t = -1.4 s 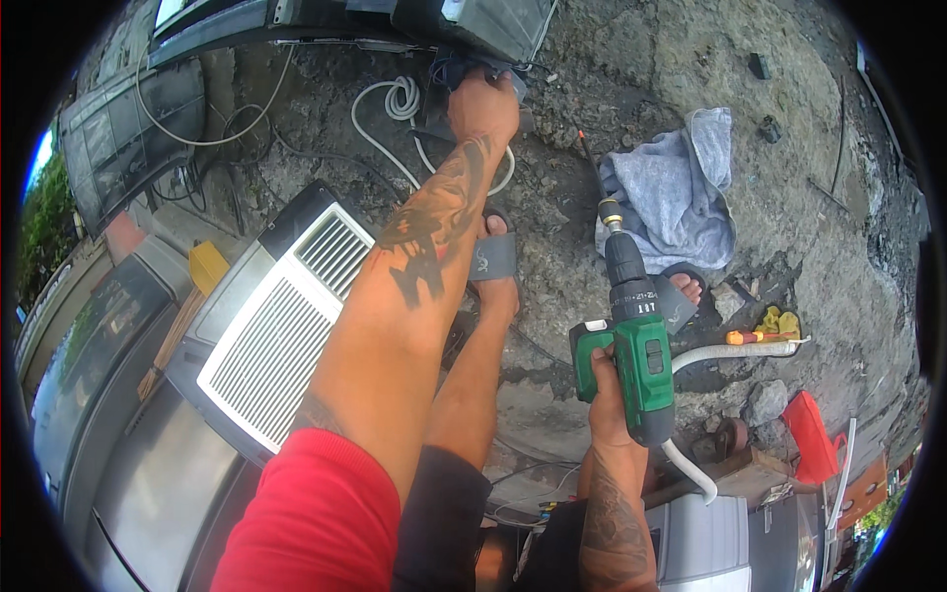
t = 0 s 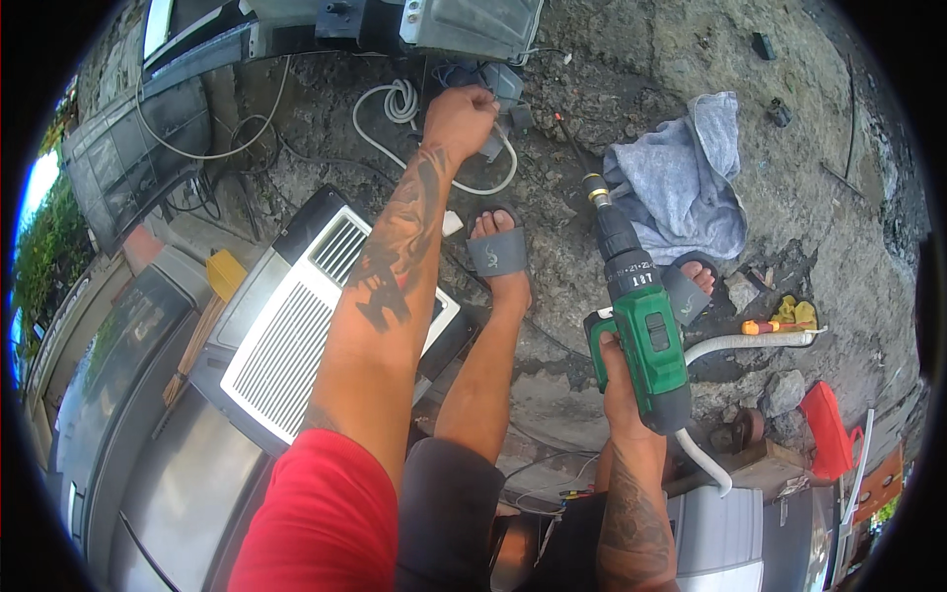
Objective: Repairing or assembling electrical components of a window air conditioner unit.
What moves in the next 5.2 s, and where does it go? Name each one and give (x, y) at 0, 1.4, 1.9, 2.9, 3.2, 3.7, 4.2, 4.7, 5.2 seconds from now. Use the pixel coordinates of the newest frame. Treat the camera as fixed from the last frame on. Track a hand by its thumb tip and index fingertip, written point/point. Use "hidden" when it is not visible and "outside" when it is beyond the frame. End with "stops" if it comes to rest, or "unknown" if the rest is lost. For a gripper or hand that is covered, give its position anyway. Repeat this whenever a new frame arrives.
green cordless drill: (644, 326) (663, 295) (661, 296) (700, 298) (712, 313) (732, 315) (771, 329) (773, 331) (751, 354)
gray metal control box with wiring: (488, 92) (464, 97) (467, 109) stops
left hand: (496, 103)/(489, 102) (523, 87)/(514, 89) (521, 77)/(527, 86) (536, 66)/(536, 63) (527, 64)/(528, 63) (546, 72)/(550, 78) (700, 168)/(693, 160) (689, 164)/(678, 149) (663, 189)/(658, 190)
right hand: (606, 340)/(624, 323) (622, 307)/(641, 289) (616, 309)/(640, 285) (660, 324)/(685, 299) (664, 326)/(680, 318) (685, 326)/(699, 320) (720, 331)/(727, 327) (730, 329)/(727, 332) (706, 365)/(712, 360)

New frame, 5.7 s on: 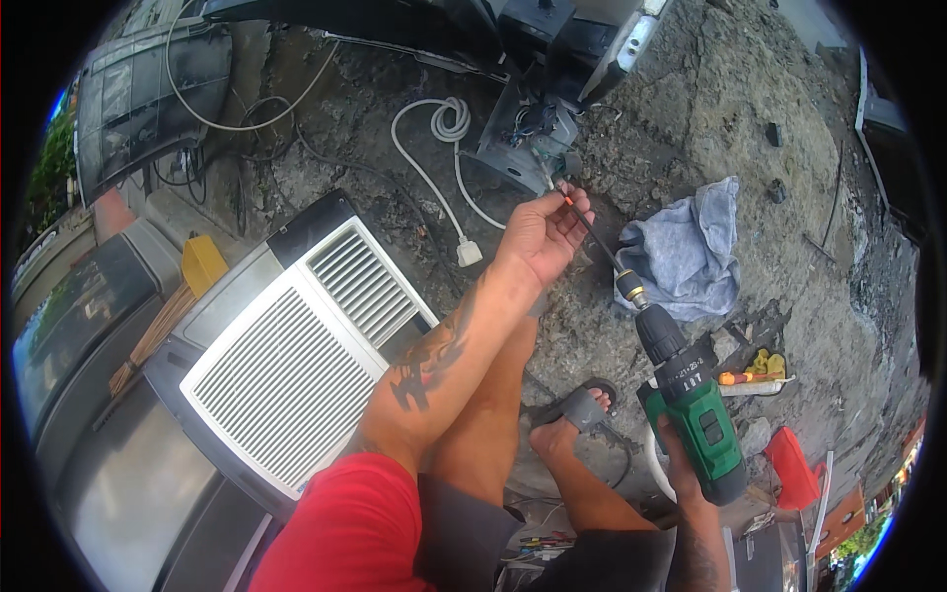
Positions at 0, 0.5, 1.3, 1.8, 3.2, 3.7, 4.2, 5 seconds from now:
green cordless drill: (695, 414) (699, 378) (680, 378) (585, 346) (729, 295) stops
gray cylindrical capacitor: hidden hidden hidden hidden (569, 124) (564, 119) (523, 99) (526, 101)
left hand: (560, 186)/(566, 187) (517, 165)/(535, 165) (501, 163)/(516, 163) (461, 197)/(470, 194) (603, 175)/(618, 176) (588, 208)/(601, 209) (534, 106)/(506, 83) (529, 105)/(515, 106)
right hand: (661, 428)/(678, 413) (675, 383)/(685, 368) (681, 359)/(690, 342) (634, 321)/(607, 295) (628, 161)/(634, 150) (568, 138)/(570, 111) (530, 128)/(534, 105) (548, 99)/(547, 94)

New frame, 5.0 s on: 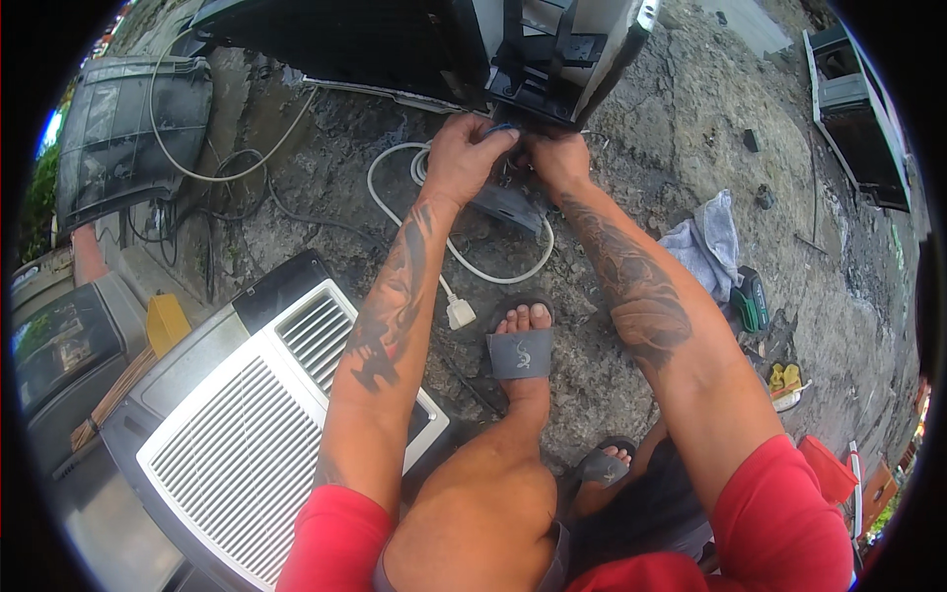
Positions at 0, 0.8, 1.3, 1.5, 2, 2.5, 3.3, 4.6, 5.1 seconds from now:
gray metal control box with wiring: (505, 178) (524, 178) (514, 167) (504, 168) (511, 149) (517, 149) (523, 164) (508, 152) (518, 159)
left hand: (508, 136)/(493, 140) (528, 171)/(536, 139) (505, 179)/(466, 146) (501, 206)/(488, 207) (515, 175)/(521, 170) (499, 166)/(462, 160) (520, 143)/(527, 132) (536, 139)/(526, 136) (533, 134)/(526, 123)
right hand: (523, 136)/(521, 133) (548, 145)/(554, 147) (546, 160)/(544, 158) (549, 162)/(547, 159) (553, 155)/(554, 148) (556, 152)/(555, 143) (535, 149)/(537, 144) (722, 364)/(717, 336) (715, 334)/(700, 307)

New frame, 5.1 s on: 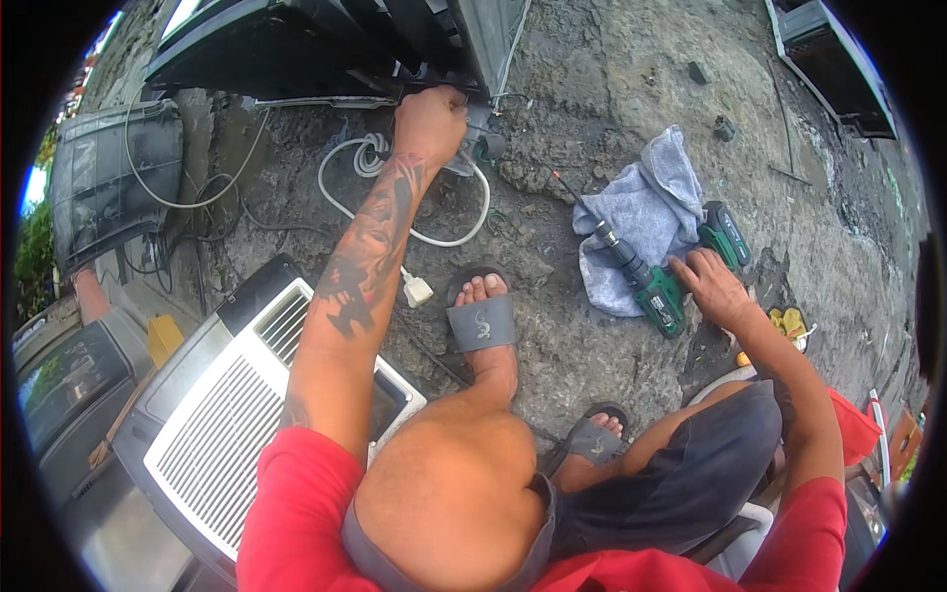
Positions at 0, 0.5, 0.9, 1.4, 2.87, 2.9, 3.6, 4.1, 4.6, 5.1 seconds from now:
green cordless drill: (661, 293) (684, 290) (688, 293) (727, 247) stops
gray metal control box with wiring: (459, 136) (457, 135) (433, 128) (444, 132) (452, 138) (451, 139) (440, 149) stops
left hand: (462, 108)/(456, 100) (465, 113)/(460, 103) (500, 123)/(496, 119) (544, 158)/(542, 161) (448, 119)/(447, 118) (450, 120)/(448, 119) (453, 101)/(453, 105) (463, 102)/(460, 106) (467, 105)/(466, 107) (459, 109)/(453, 104)
right hand: (698, 283)/(674, 255) (720, 277)/(701, 242) (719, 284)/(698, 253) (711, 293)/(690, 269) (485, 121)/(485, 116) (485, 121)/(485, 116) (467, 119)/(470, 113) (462, 118)/(464, 115) (470, 117)/(467, 115) (479, 118)/(482, 115)

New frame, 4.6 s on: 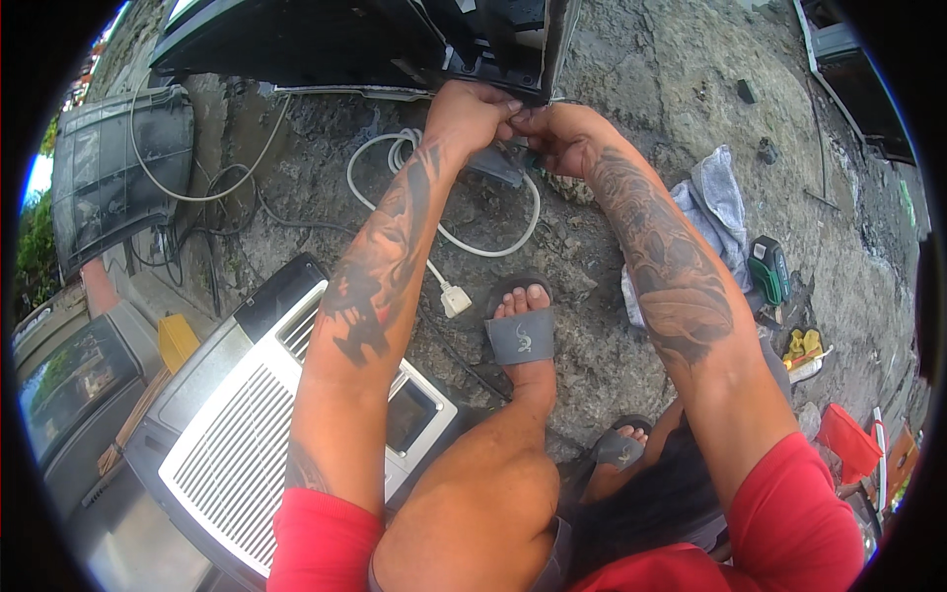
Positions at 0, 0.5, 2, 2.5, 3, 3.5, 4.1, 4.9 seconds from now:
gray metal control box with wiring: (497, 152) (492, 155) (490, 141) (488, 142) (496, 133) (509, 142) (513, 133) (504, 143)
left hand: (517, 106)/(514, 107) (509, 110)/(500, 103) (483, 120)/(485, 95) (485, 117)/(495, 91) (504, 140)/(505, 126) (500, 145)/(505, 133) (497, 136)/(504, 122) (494, 123)/(494, 109)
right hand: (519, 119)/(515, 116) (527, 121)/(531, 117) (520, 131)/(532, 122) (515, 124)/(530, 118) (518, 127)/(529, 124) (538, 143)/(536, 133) (720, 259)/(718, 249) (517, 133)/(523, 124)

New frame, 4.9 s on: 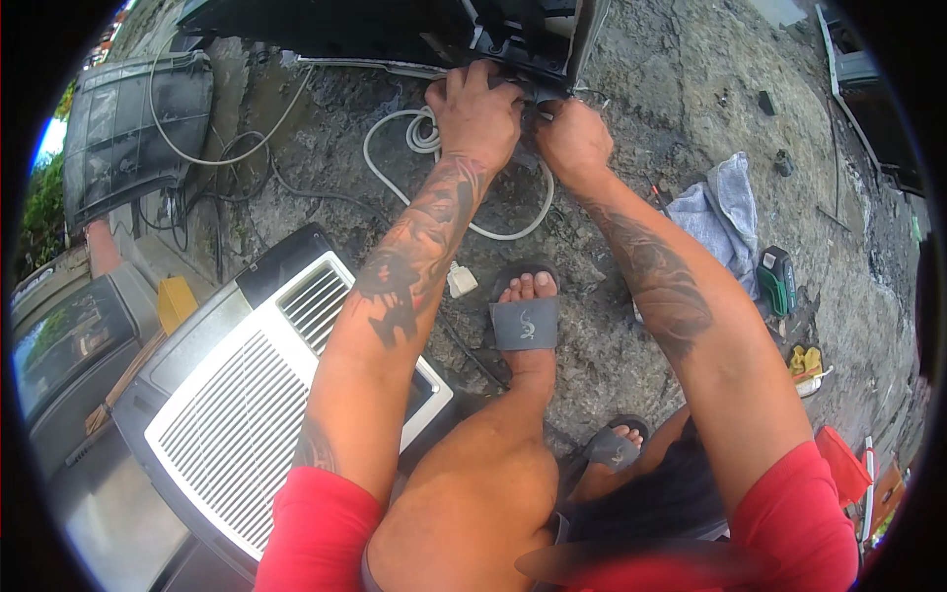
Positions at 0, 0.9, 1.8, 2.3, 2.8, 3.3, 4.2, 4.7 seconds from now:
left hand: (516, 108)/(517, 94) (513, 106)/(514, 82) (505, 101)/(505, 82) (506, 103)/(506, 81) (504, 106)/(507, 82) (506, 108)/(516, 82) (512, 133)/(518, 122) (512, 132)/(521, 120)

